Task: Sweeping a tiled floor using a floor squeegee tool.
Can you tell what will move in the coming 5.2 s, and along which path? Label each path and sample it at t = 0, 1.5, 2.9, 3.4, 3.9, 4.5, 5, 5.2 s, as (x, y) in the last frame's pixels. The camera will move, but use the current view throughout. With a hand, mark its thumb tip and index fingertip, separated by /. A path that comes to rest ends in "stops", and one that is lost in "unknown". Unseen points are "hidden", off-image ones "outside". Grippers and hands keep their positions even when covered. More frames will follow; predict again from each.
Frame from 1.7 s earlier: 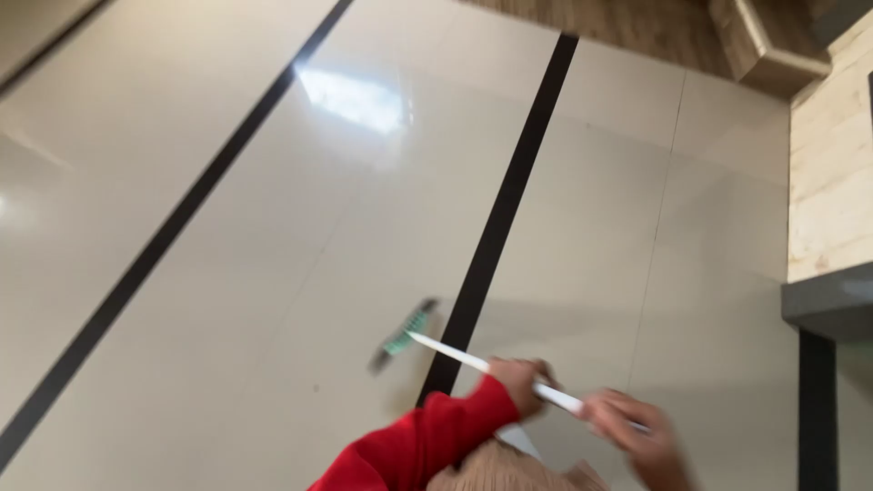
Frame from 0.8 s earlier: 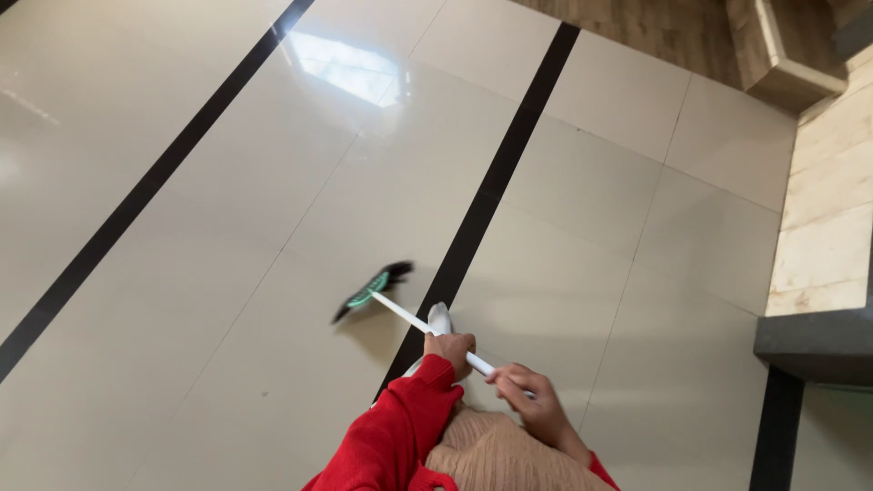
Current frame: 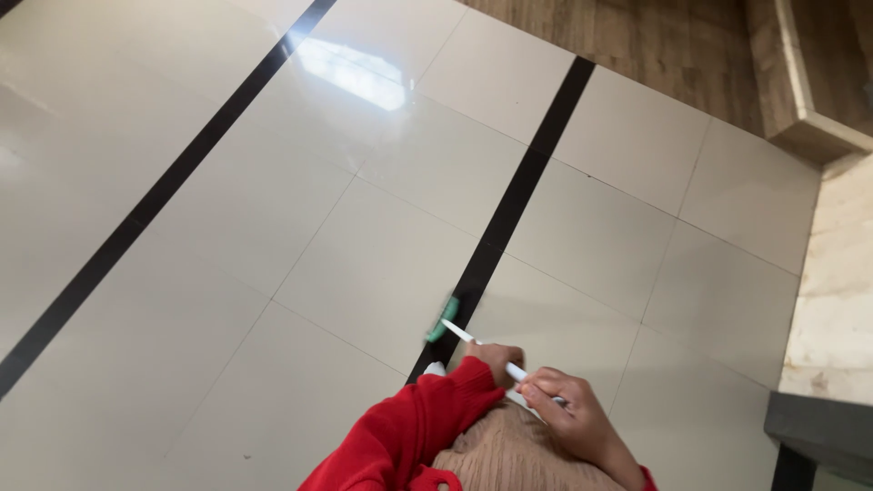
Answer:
green-headed broom with white handle: (464, 336) (501, 192) (649, 57) (554, 56) outside outside outside outside
left hand: (512, 377)/(517, 368) (559, 232)/(560, 227) (695, 97)/(695, 92) (596, 97)/(597, 93) (686, 37)/(689, 27) (615, 13)/(615, 14) outside outside
right hand: (527, 390)/(518, 393) (627, 209)/(623, 225) (734, 22)/(719, 35) (665, 44)/(664, 58) outside outside outside outside

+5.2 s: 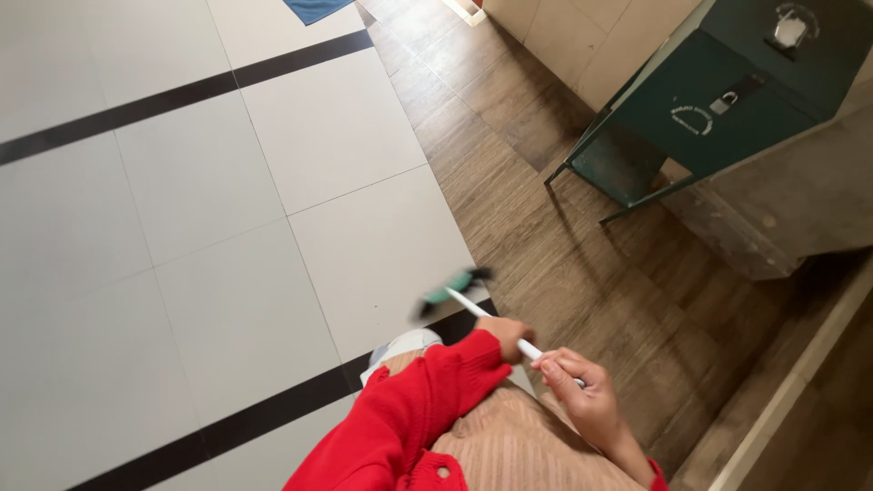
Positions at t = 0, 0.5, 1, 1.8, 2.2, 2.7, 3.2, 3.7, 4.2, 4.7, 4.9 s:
green-headed broom with white handle: (473, 308) (521, 255) (522, 204) (572, 107) (520, 110) (607, 30) (520, 13) (466, 8) outside outside outside
left hand: (518, 357)/(527, 346) (606, 305)/(613, 292) (563, 257)/(566, 246) (631, 136)/(631, 125) (566, 151)/(567, 143) (669, 54)/(669, 45) (561, 58)/(559, 56) (515, 30)/(512, 26) outside outside outside
right hand: (547, 368)/(538, 379) (688, 315)/(674, 331) (582, 224)/(575, 230) (671, 84)/(663, 103) (624, 93)/(625, 110) outside/(700, 10) outside outside outside outside outside

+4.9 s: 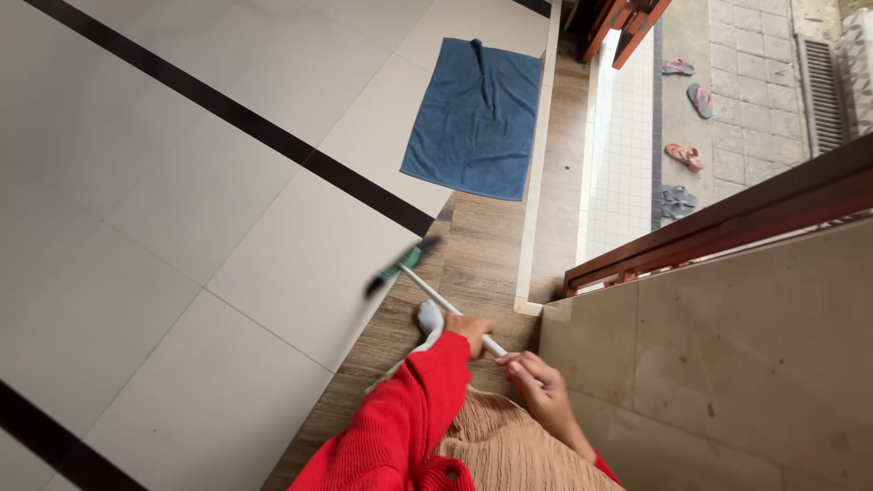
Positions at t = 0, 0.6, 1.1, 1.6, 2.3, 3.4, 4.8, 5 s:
green-headed broom with white handle: (436, 296) (538, 278) (399, 202) (357, 280) (265, 263) (242, 365) (179, 471) (187, 470)
left hand: (484, 347)/(490, 339) (591, 312)/(587, 306) (479, 216)/(479, 216) (383, 201)/(378, 199) (305, 219)/(299, 222) (285, 285)/(271, 291) (220, 373)/(212, 374) (249, 380)/(229, 380)
right hand: (515, 366)/(508, 379) (572, 307)/(565, 313) (536, 190)/(552, 217) (383, 122)/(399, 133) (315, 250)/(326, 232) (278, 347)/(286, 333) (152, 362)/(190, 347) (173, 401)/(202, 378)

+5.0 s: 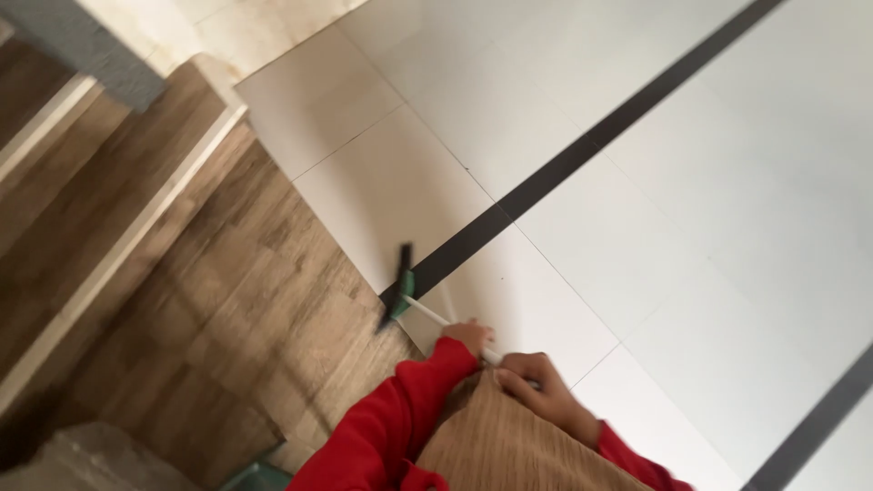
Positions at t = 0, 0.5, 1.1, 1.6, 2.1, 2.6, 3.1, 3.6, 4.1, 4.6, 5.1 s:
green-headed broom with white handle: (434, 315) (517, 283) (424, 284) (592, 291) (549, 289) (595, 416) outside outside outside outside outside
left hand: (484, 357)/(491, 337) (550, 334)/(550, 328) (479, 332)/(477, 317) (568, 335)/(576, 335) (540, 363)/(555, 349) (565, 479)/(557, 480) outside outside outside outside outside
right hand: (507, 367)/(519, 391) (511, 366)/(546, 379) (466, 332)/(486, 349) (510, 332)/(532, 350) (565, 355)/(574, 383) outside outside outside outside outside outside

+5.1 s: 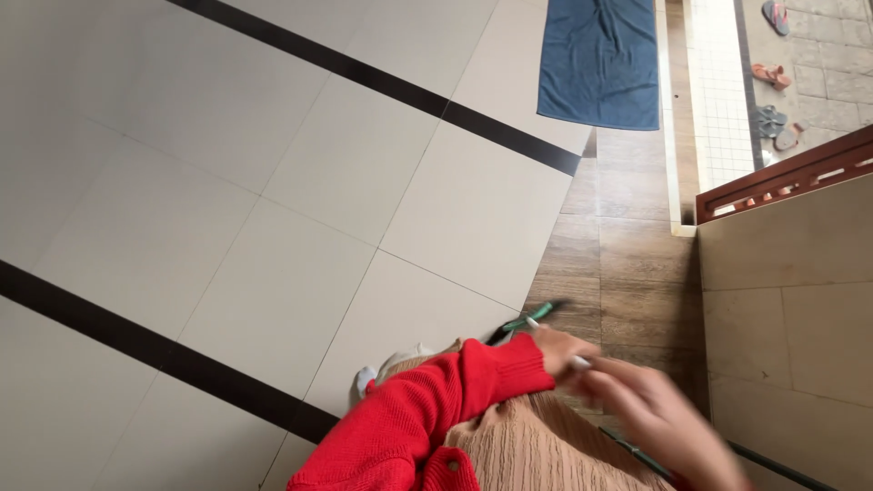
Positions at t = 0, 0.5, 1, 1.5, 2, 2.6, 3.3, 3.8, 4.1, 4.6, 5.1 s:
green-headed broom with white handle: (535, 325) (453, 242) (578, 241) (541, 163) (649, 118) (537, 76) (466, 214) (424, 126) (464, 172) (498, 182) (475, 229)
left hand: (589, 368)/(590, 374) (514, 288)/(515, 286) (617, 271)/(615, 284) (584, 198)/(588, 198) (697, 138)/(700, 137) (593, 60)/(595, 66) (449, 166)/(446, 167) (412, 88)/(402, 91) (437, 125)/(428, 126) (471, 138)/(472, 141) (441, 167)/(430, 166)
right hand: (604, 384)/(584, 390) (571, 332)/(554, 340) (609, 265)/(599, 281) (655, 204)/(644, 212) (724, 103)/(711, 113) outside (448, 133)/(455, 145) (450, 46)/(453, 73) (446, 49)/(455, 52) (493, 115)/(501, 116) (440, 134)/(437, 134)

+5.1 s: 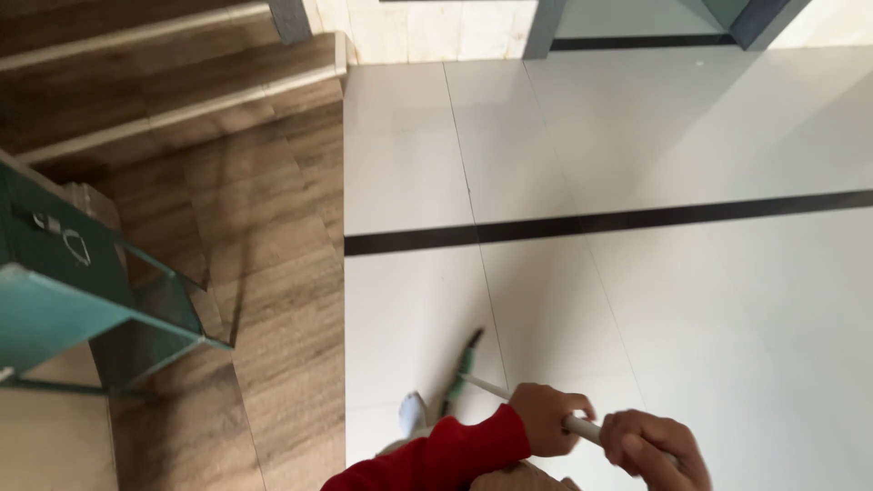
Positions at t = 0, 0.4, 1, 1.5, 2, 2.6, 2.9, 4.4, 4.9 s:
green-headed broom with white handle: (494, 389) (483, 317) (447, 249) (442, 238) (546, 193) (449, 179) (522, 181) (569, 73) (541, 95)
left hand: (572, 432)/(582, 426) (546, 363)/(537, 359) (509, 282)/(513, 275) (489, 271)/(485, 271) (583, 246)/(586, 246) (499, 228)/(503, 220) (548, 236)/(551, 237) (602, 131)/(602, 139) (556, 163)/(549, 172)
right hand: (612, 441)/(612, 444) (543, 355)/(543, 339) (530, 268)/(546, 289) (492, 244)/(495, 243) (574, 223)/(579, 233) (515, 189)/(512, 204) (510, 181)/(518, 198) (656, 64)/(637, 79) (564, 77)/(556, 90)

